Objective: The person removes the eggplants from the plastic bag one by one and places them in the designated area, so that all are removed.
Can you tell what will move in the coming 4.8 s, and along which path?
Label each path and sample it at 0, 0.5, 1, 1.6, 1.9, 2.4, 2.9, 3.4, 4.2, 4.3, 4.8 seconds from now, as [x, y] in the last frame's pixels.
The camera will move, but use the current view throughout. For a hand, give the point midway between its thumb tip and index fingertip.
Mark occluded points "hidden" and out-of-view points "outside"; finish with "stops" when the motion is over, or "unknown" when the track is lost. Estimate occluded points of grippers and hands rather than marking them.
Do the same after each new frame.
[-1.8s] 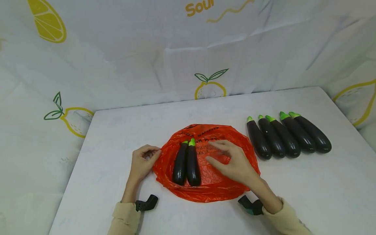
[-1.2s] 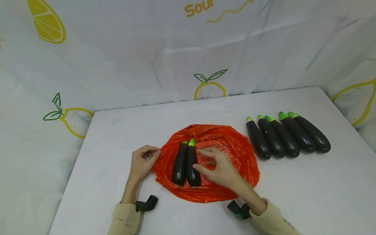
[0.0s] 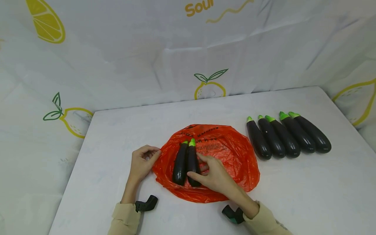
dark purple eggplant with green stem: [193, 164] [194, 163] [197, 164] [200, 163] [203, 161] [210, 157] [217, 155] [227, 154] [244, 157] [247, 158] [257, 164]
right hand: [196, 164] [198, 163] [202, 165] [205, 164] [208, 162] [215, 159] [223, 157] [233, 158] [251, 162] [253, 162] [263, 168]

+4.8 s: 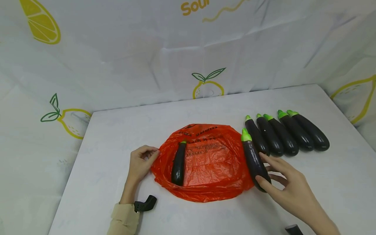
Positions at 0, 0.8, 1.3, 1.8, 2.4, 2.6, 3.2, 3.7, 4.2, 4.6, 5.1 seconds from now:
dark purple eggplant with green stem: [255, 163] [273, 176] [283, 181] [289, 186] [290, 191] [289, 190] [288, 188] stops
right hand: [261, 167] [280, 181] [292, 187] [296, 192] [300, 199] [299, 197] [299, 194] [298, 192] [297, 191] [297, 191] [296, 184]

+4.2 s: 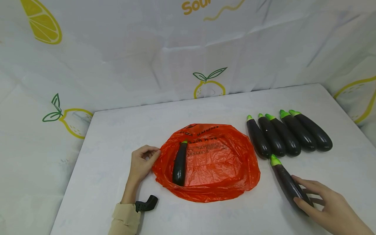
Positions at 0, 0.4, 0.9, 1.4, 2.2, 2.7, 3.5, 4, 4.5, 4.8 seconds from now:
right hand: [299, 192] [299, 192] [298, 184] [296, 180] [278, 173] [262, 166] [226, 160] [208, 159] [190, 164] [185, 164]

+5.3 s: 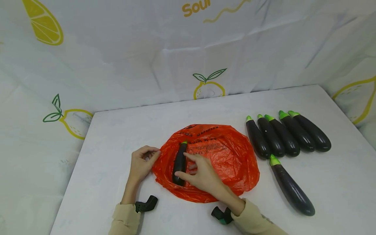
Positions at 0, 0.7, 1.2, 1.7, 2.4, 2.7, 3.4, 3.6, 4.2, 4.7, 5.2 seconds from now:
dark purple eggplant with green stem: [180, 164] [181, 164] [183, 164] [186, 163] [189, 161] [192, 160] [202, 156] [206, 156] [221, 155] [236, 156] [255, 156]
right hand: [184, 165] [184, 164] [188, 163] [192, 163] [194, 162] [198, 161] [208, 158] [212, 157] [226, 157] [243, 157] [263, 160]

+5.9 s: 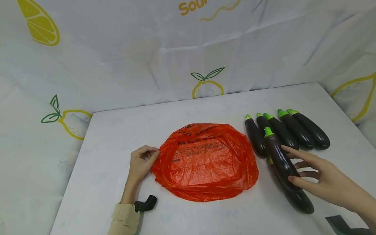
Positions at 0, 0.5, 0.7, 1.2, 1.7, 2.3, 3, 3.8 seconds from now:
dark purple eggplant with green stem: [281, 161] [302, 168] [306, 172] [312, 183] [312, 187] [309, 185] stops
right hand: [291, 167] [310, 171] [314, 173] [321, 184] [321, 190] [320, 190] [317, 188] [315, 186]

